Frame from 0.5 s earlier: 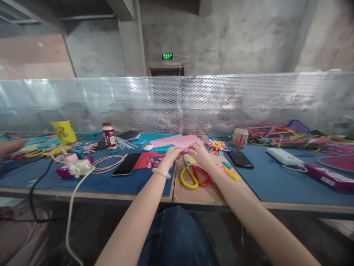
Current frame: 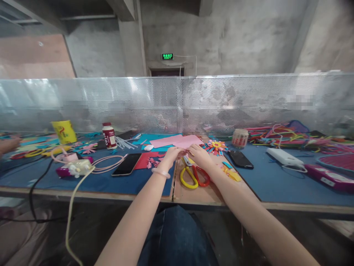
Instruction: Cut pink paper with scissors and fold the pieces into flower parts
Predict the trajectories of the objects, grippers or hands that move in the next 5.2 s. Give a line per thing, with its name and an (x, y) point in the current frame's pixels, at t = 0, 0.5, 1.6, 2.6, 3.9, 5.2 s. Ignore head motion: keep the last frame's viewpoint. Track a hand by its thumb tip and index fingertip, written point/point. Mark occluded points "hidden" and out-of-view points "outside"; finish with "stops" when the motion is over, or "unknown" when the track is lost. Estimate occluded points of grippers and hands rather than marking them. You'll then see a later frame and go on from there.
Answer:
right hand: (188, 153)/(187, 153) (189, 149)/(189, 149) (189, 148)/(191, 145) (189, 148)/(187, 150) stops

